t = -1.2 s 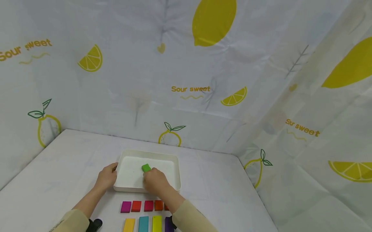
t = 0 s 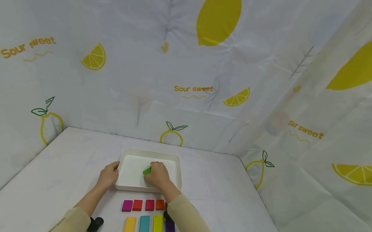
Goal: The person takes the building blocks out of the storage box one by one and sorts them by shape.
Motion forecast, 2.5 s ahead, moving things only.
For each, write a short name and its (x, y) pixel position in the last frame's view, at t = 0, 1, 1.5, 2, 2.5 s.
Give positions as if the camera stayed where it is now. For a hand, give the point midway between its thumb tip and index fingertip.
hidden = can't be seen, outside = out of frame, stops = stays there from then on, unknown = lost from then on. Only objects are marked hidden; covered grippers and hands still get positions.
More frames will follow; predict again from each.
green rectangular block: (148, 171) (133, 184) (121, 220) (115, 229) hidden
right hand: (152, 173) (134, 183) (120, 220) (112, 231) unknown

